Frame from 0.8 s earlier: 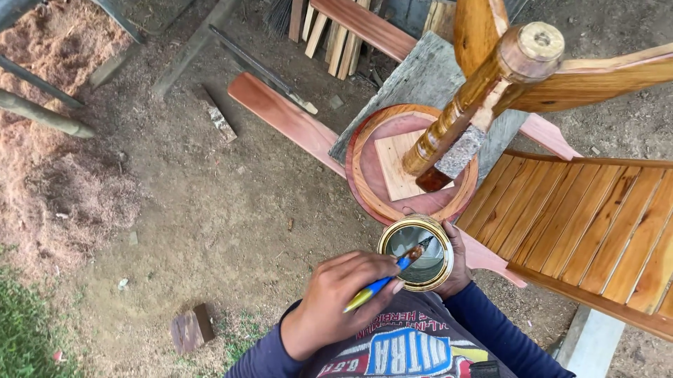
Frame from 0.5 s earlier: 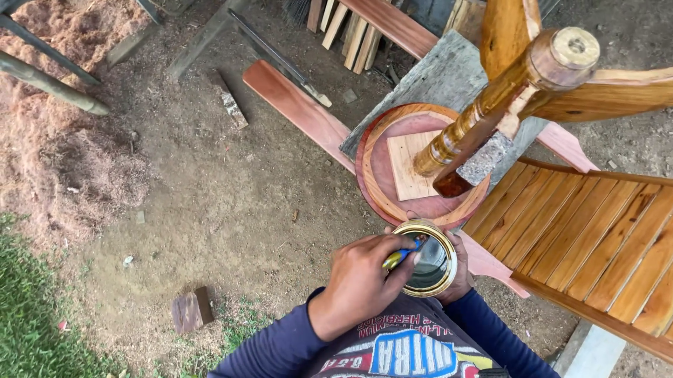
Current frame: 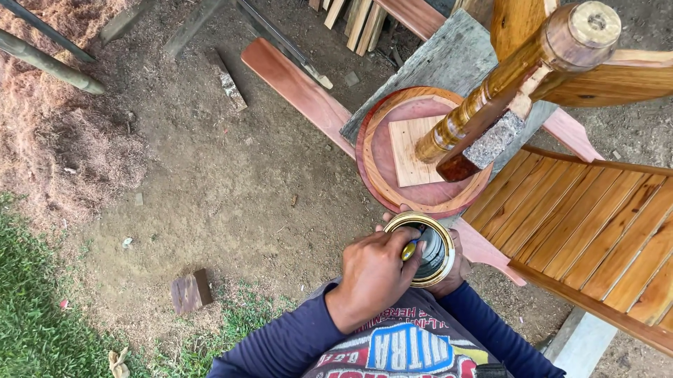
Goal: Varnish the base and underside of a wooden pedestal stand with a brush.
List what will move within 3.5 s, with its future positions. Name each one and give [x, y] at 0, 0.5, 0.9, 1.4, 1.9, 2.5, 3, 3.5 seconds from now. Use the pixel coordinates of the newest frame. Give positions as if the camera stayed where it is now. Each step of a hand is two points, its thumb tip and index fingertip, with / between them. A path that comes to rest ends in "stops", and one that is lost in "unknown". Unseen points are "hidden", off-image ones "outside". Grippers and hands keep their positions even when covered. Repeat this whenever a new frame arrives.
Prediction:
blue and yellow handled paintbrush: [413, 247] [414, 248] [411, 245] [409, 240] [408, 246] [369, 238] [336, 190] [323, 153]
open gold-rimmed varnish can: [423, 251] [420, 253] [419, 253] [415, 243] [415, 243] [421, 230] [398, 205] [386, 202]
left hand: [423, 246]/[415, 236] [424, 247]/[413, 238] [422, 248]/[414, 237] [419, 244]/[410, 234] [420, 245]/[411, 235] [343, 232]/[347, 228] [305, 179]/[317, 180] [295, 138]/[307, 140]
right hand: [459, 226]/[400, 209] [443, 227]/[401, 209] [445, 228]/[403, 211] [438, 222]/[401, 208] [444, 220]/[406, 208] [450, 214]/[418, 211] [424, 198]/[394, 186] [415, 199]/[385, 184]

